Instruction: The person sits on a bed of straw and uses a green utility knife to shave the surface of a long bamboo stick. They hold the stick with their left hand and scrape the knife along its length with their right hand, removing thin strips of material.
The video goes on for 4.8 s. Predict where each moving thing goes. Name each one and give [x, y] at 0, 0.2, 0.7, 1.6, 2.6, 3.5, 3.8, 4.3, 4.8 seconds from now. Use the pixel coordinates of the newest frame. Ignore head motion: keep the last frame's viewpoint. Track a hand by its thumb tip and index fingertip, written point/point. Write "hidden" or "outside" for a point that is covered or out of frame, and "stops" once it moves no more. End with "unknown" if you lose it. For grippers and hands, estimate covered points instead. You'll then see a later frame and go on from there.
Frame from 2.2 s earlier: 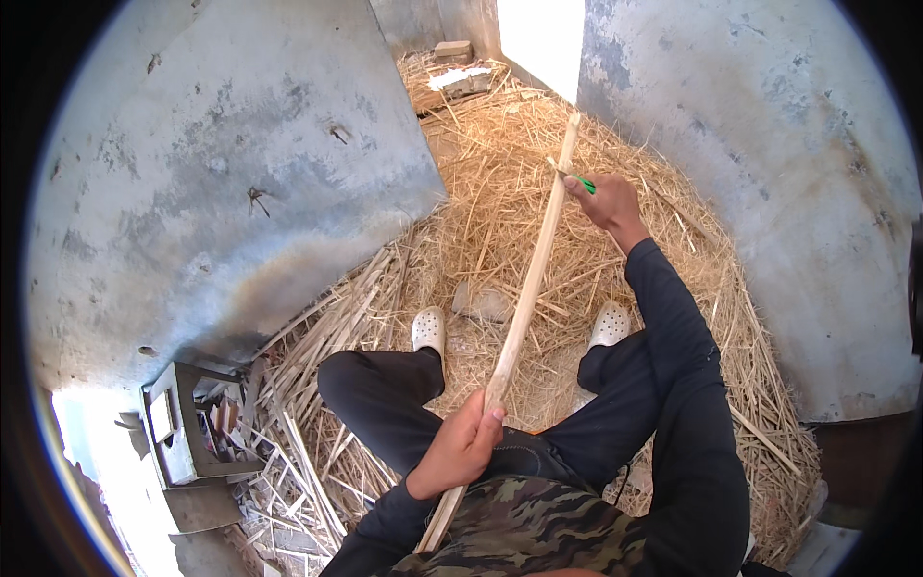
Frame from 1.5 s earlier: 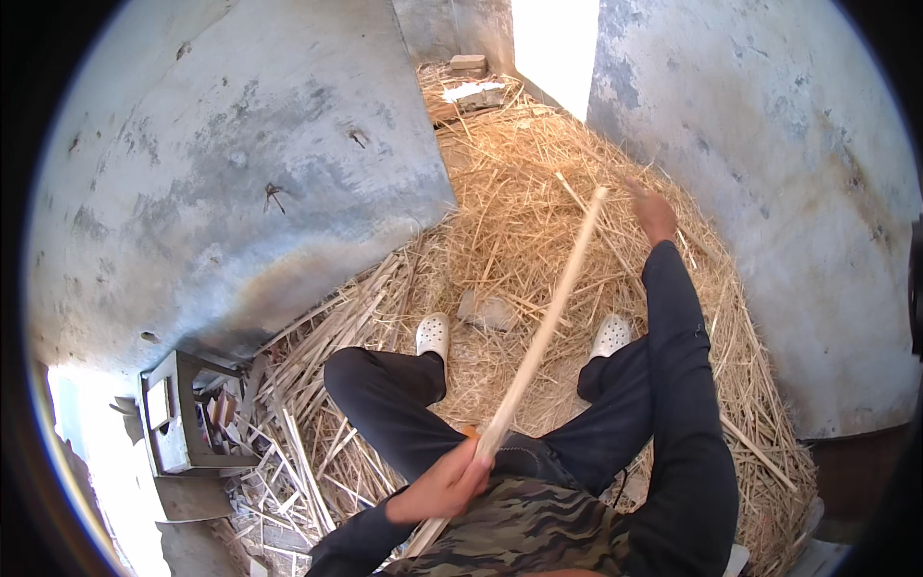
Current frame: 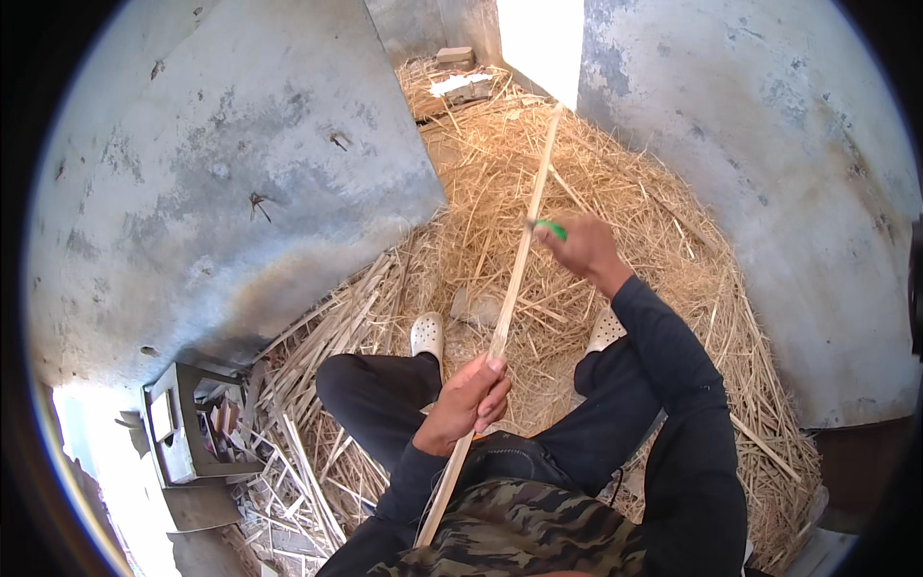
long bamboo stick: [503, 325] [496, 329] [481, 327] [523, 349] [462, 336] [476, 323] [520, 340] [540, 370] [472, 322]
green utility knife: [551, 228] [539, 263] [514, 299] [604, 175] [504, 274] [520, 244] [595, 172] [656, 188] [508, 308]
left hand: [495, 356]/[498, 379] [490, 357]/[492, 381] [476, 347]/[484, 371] [495, 426]/[500, 444] [461, 366]/[470, 383] [474, 379]/[479, 397] [496, 426]/[497, 440] [490, 473]/[497, 478] [468, 373]/[475, 392]
right hand: [521, 254]/[554, 260] [517, 282]/[549, 276] [496, 322]/[531, 299] [579, 169]/[593, 184] [481, 301]/[520, 288] [499, 266]/[540, 248] [567, 176]/[587, 186] [643, 172]/[651, 207] [494, 316]/[532, 299]

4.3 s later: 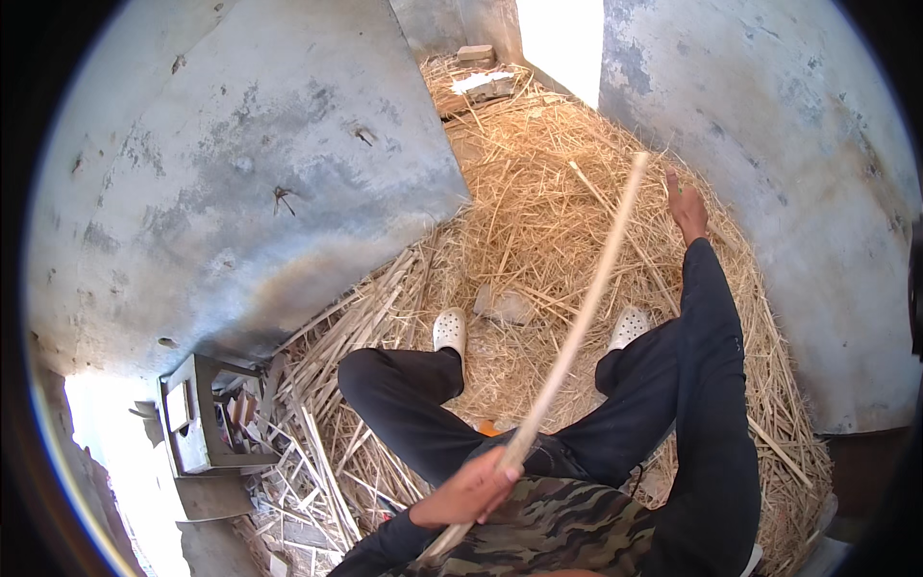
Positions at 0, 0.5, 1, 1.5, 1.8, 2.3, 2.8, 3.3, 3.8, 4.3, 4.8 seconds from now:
long bamboo stick: [564, 361] [498, 312] [512, 318] [529, 329] [552, 354] [500, 322] [506, 314] [518, 330] [556, 370] [502, 323] [492, 314]
green utility knife: [676, 183] [533, 300] [555, 239] [587, 190] [639, 160] [594, 212] [539, 281] [580, 196] [668, 172] [536, 298] [526, 282]
left hand: [513, 463]/[520, 468] [494, 362]/[500, 381] [501, 370]/[506, 393] [510, 406]/[520, 419] [515, 443]/[520, 456] [499, 374]/[505, 386] [506, 365]/[510, 377] [511, 394]/[513, 404] [515, 465]/[512, 463] [507, 367]/[511, 374] [502, 369]/[506, 374]
right hand: [663, 167]/[672, 202] [519, 307]/[556, 291] [535, 255]/[569, 255] [574, 194]/[597, 206] [626, 158]/[639, 185] [582, 217]/[602, 228] [523, 294]/[561, 282] [557, 208]/[581, 206] [655, 159]/[666, 193] [521, 306]/[558, 290] [509, 301]/[548, 275]

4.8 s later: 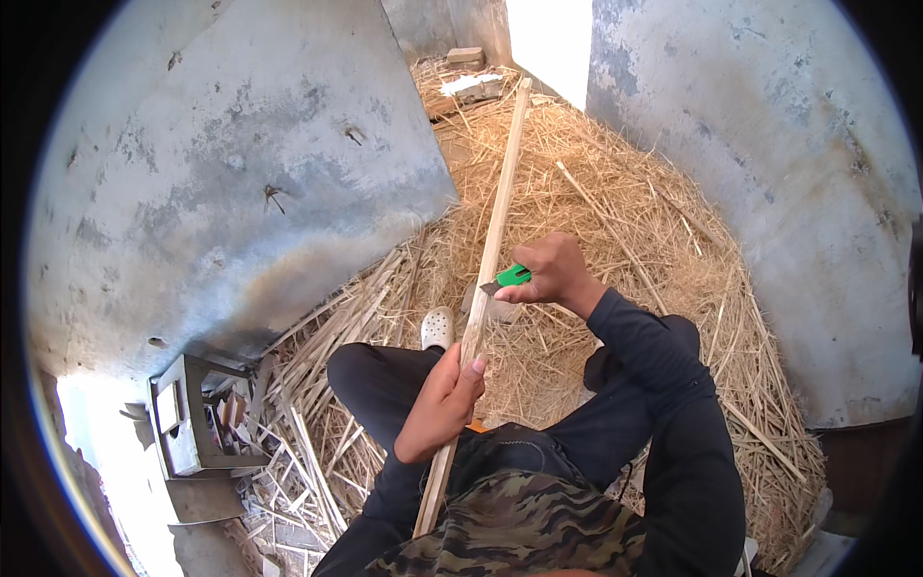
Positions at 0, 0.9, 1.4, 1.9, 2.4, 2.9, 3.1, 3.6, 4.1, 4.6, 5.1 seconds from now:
long bamboo stick: [477, 307] [495, 329] [506, 336] [556, 364] [475, 301] [476, 303] [490, 306] [524, 324] [493, 302] [494, 312] [491, 313]
green utility knife: [511, 277] [552, 209] [570, 189] [542, 229] [510, 275] [517, 242] [534, 231] [591, 196] [531, 261] [543, 216] [535, 237]
left hand: [487, 362]/[492, 367] [491, 388]/[488, 400] [500, 407]/[496, 416] [496, 468]/[490, 465] [482, 349]/[484, 358] [487, 353]/[481, 359] [494, 362]/[483, 371] [514, 399]/[510, 401] [493, 366]/[486, 365] [493, 385]/[484, 387] [491, 386]/[482, 390]
right hand: [494, 295]/[533, 270] [525, 226]/[553, 232] [552, 186]/[579, 201] [651, 156]/[656, 183] [498, 285]/[535, 269] [499, 262]/[538, 248] [516, 244]/[555, 235] [569, 195]/[584, 214] [508, 284]/[550, 262] [520, 233]/[562, 228] [515, 250]/[557, 239]

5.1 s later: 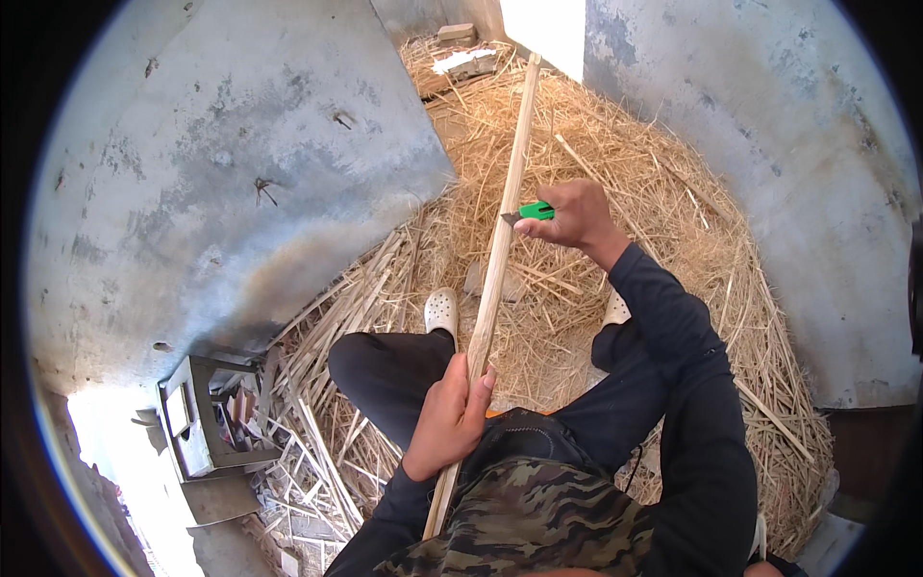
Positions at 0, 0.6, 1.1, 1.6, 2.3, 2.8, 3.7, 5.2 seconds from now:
long bamboo stick: [490, 296] [541, 335] [467, 291] [475, 277] [491, 281] [486, 284] [486, 291] [495, 321]
green utility knife: [535, 212] [635, 133] [570, 182] [509, 259] [539, 192] [527, 208] [526, 229] [637, 144]
left hand: [492, 373]/[483, 377] [518, 439]/[510, 435] [473, 349]/[479, 339] [467, 334]/[489, 341] [486, 344]/[499, 358] [466, 339]/[487, 352] [478, 357]/[490, 374] [476, 408]/[483, 420]
right hand: [514, 226]/[559, 214] [631, 121]/[645, 139] [550, 190]/[589, 201] [494, 271]/[541, 247] [522, 193]/[556, 203] [504, 230]/[546, 227] [514, 227]/[548, 225] [623, 136]/[636, 166]

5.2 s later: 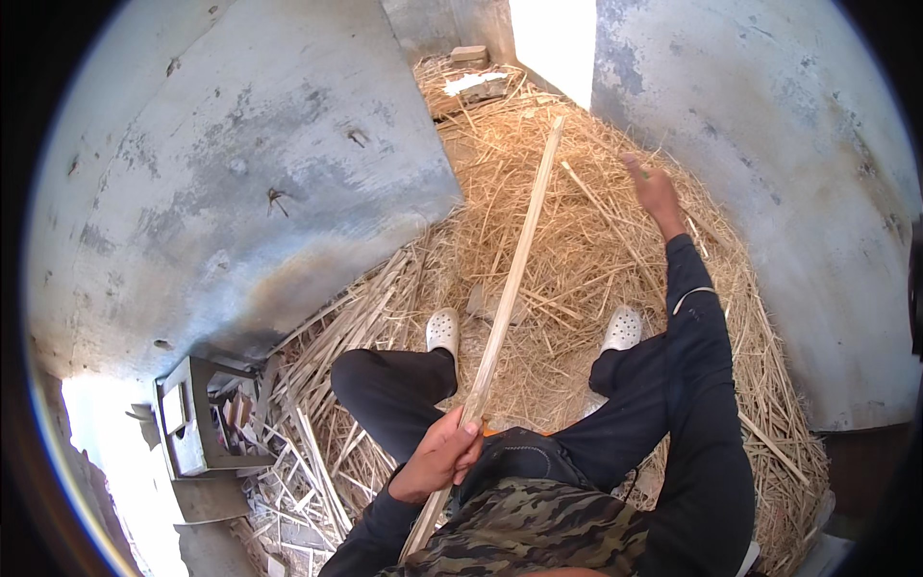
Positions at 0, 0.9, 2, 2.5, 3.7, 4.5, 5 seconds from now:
long bamboo stick: [495, 339] [486, 321] [577, 361] [506, 308] [522, 310] [527, 337] [478, 364]
green utility knife: [640, 170] [522, 270] [586, 231] [611, 216] [587, 165] [604, 175] [666, 184]
left hand: [473, 422]/[479, 435] [488, 376]/[493, 384] [514, 466]/[515, 470] [502, 367]/[511, 369] [508, 370]/[515, 375] [507, 428]/[507, 435] [467, 449]/[474, 455]
right hand: [626, 162]/[638, 192] [504, 291]/[539, 275] [657, 162]/[668, 189] [594, 220]/[620, 238] [556, 178]/[591, 198] [585, 174]/[616, 193] [655, 173]/[666, 207]

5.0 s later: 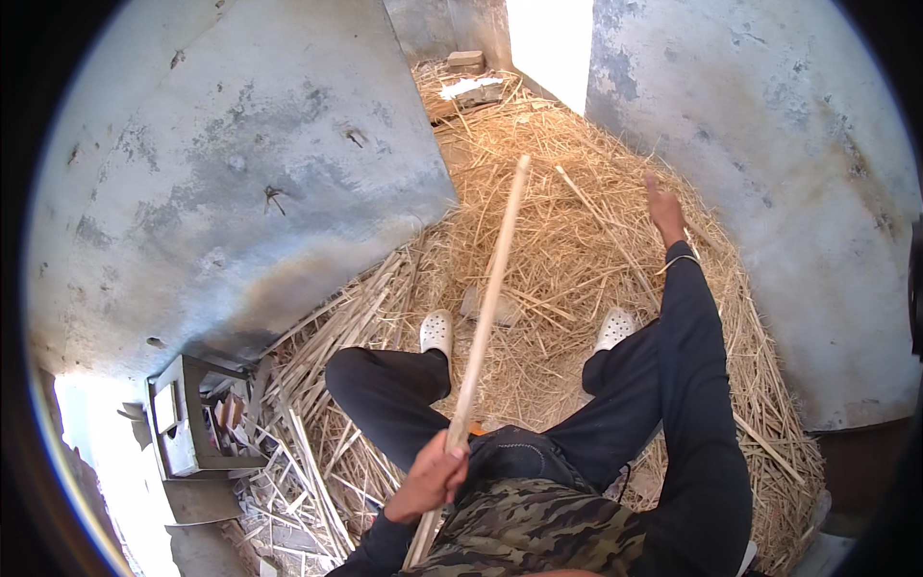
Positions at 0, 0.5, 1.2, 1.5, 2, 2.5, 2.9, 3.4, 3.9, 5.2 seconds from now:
long bamboo stick: [475, 362] [489, 307] [518, 323] [523, 322] [542, 349] [450, 374] [509, 330] [506, 366] [484, 304] [495, 313]
green utility knife: [656, 189] [519, 296] [577, 192] [582, 175] [623, 184] [602, 185] [583, 186] [558, 233] [524, 294] [539, 249]
left hand: [465, 446]/[471, 452] [471, 371]/[485, 383] [508, 407]/[512, 410] [509, 421]/[515, 417] [518, 439]/[518, 443] [441, 444]/[447, 449] [482, 437]/[478, 444] [472, 478]/[476, 475] [483, 334]/[497, 342] [506, 393]/[488, 384]
right hand: [646, 178]/[656, 211] [504, 309]/[538, 290] [560, 191]/[580, 201] [568, 174]/[592, 185] [605, 183]/[629, 194] [639, 165]/[643, 198] [572, 183]/[585, 194] [666, 174]/[671, 204] [509, 310]/[547, 293] [521, 271]/[563, 254]

